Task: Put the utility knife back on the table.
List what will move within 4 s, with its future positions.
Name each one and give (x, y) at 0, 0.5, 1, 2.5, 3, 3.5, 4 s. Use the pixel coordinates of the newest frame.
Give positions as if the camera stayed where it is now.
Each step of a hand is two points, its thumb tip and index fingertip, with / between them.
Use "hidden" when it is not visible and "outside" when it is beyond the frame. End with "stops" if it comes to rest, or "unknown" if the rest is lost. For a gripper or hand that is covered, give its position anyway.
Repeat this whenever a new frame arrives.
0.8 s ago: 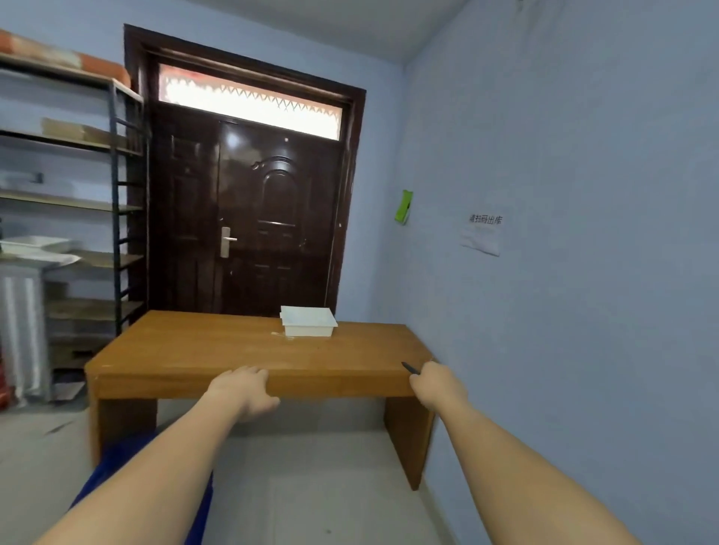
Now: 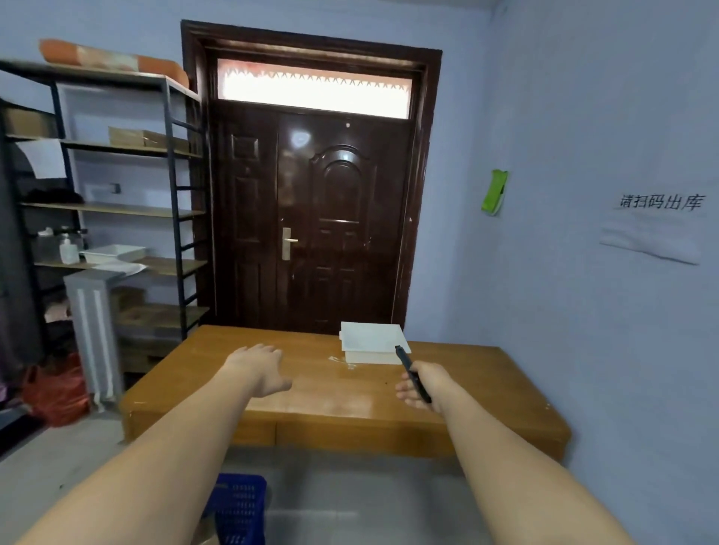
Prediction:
black utility knife: (412, 374) (382, 333) (394, 326) (431, 372) (470, 381) (508, 389) (499, 387)
left hand: (294, 376)/(282, 345) (309, 333)/(302, 312) (344, 322)/(338, 306) (390, 349)/(384, 338) unknown
right hand: (413, 370)/(402, 380) (384, 330)/(377, 336) (395, 326)/(391, 330) (433, 377)/(435, 381) unknown

